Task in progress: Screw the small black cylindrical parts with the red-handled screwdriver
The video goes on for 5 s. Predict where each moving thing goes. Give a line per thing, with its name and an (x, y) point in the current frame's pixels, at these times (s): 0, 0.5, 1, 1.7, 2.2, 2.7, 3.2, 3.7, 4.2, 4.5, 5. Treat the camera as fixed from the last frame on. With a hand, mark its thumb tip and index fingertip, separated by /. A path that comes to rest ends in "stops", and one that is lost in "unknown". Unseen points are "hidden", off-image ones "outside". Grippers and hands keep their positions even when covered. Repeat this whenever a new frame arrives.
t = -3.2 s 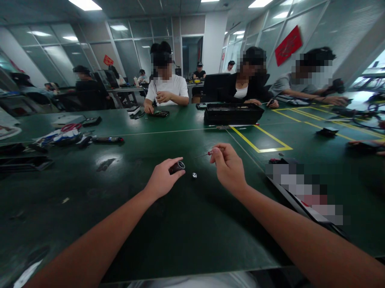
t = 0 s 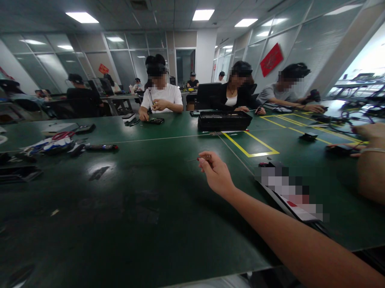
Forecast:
red-handled screwdriver: (199, 159) (199, 159) (198, 157) (200, 163) (193, 168) (195, 166) (192, 171) (194, 171) (193, 169) (202, 163) (198, 166)
black cylinder with silver rim: hidden hidden (56, 182) (172, 175) (172, 176) (172, 175) (173, 176) (173, 176) stops
right hand: (201, 159)/(198, 156) (201, 160)/(198, 156) (201, 160)/(198, 155) (207, 157)/(202, 156) (198, 164)/(195, 162) (200, 161)/(199, 165) (192, 167)/(202, 180) (198, 164)/(193, 168) (197, 166)/(196, 164) (207, 153)/(205, 160) (201, 158)/(198, 162)

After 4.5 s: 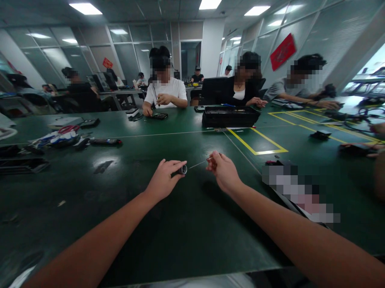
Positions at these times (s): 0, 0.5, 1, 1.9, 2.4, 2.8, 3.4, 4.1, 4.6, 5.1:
red-handled screwdriver: (207, 160) (202, 163) (203, 166) (200, 165) (200, 167) (202, 162) (204, 162) (200, 162) (207, 160) (204, 161)
right hand: (212, 150)/(210, 157) (206, 154)/(203, 159) (204, 154)/(210, 173) (200, 160)/(204, 170) (205, 160)/(202, 156) (206, 154)/(204, 160) (208, 153)/(204, 157) (204, 159)/(199, 157) (213, 151)/(210, 158) (208, 153)/(205, 158)

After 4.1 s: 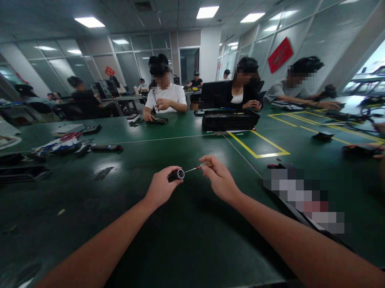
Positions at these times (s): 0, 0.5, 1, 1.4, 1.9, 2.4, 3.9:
red-handled screwdriver: (199, 167) (207, 165) (203, 165) (200, 167) (201, 170) (201, 170) (212, 159)
left hand: (180, 180)/(182, 169) (182, 179)/(186, 168) (183, 181)/(185, 168) (182, 181)/(184, 168) (181, 181)/(183, 169) (181, 183)/(184, 170) (176, 171)/(178, 163)
right hand: (203, 164)/(198, 162) (212, 155)/(209, 162) (207, 157)/(204, 163) (204, 158)/(202, 165) (206, 160)/(200, 167) (206, 161)/(200, 160) (219, 152)/(215, 156)

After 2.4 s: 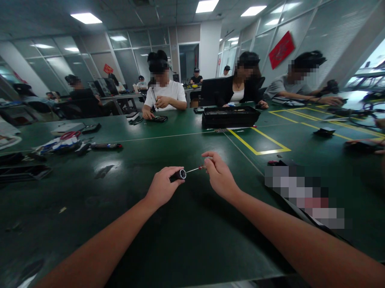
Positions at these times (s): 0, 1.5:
red-handled screwdriver: (201, 167) (212, 157)
black cylinder with silver rim: (179, 175) (174, 167)
left hand: (181, 180)/(184, 168) (176, 169)/(178, 161)
right hand: (206, 159)/(201, 157) (220, 149)/(215, 153)

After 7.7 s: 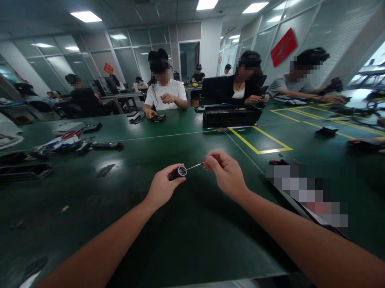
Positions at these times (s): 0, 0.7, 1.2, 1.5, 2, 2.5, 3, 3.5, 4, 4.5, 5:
right hand: (207, 157)/(204, 160) (203, 159)/(215, 178) (202, 164)/(199, 167) (204, 159)/(201, 167) (204, 161)/(202, 164) (205, 159)/(202, 164) (205, 162)/(203, 161) (212, 153)/(209, 159) (209, 154)/(207, 159) (207, 155)/(205, 160) (203, 159)/(211, 176)

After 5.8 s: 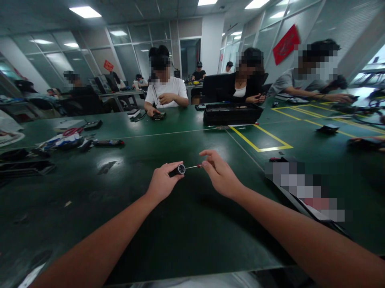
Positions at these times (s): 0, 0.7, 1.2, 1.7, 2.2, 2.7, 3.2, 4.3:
red-handled screwdriver: (199, 166) (206, 161) (201, 161) (204, 161) (202, 162) (205, 159) (207, 159) (209, 156)
left hand: (181, 175)/(184, 162) (181, 173)/(185, 160) (180, 175)/(186, 163) (181, 174)/(185, 162) (181, 173)/(185, 162) (181, 174)/(184, 161) (182, 174)/(185, 161) (178, 168)/(178, 158)
right hand: (203, 161)/(198, 155) (210, 151)/(208, 158) (206, 154)/(202, 157) (208, 155)/(205, 158) (205, 155)/(203, 158) (211, 153)/(207, 156) (212, 153)/(209, 156) (218, 152)/(213, 153)

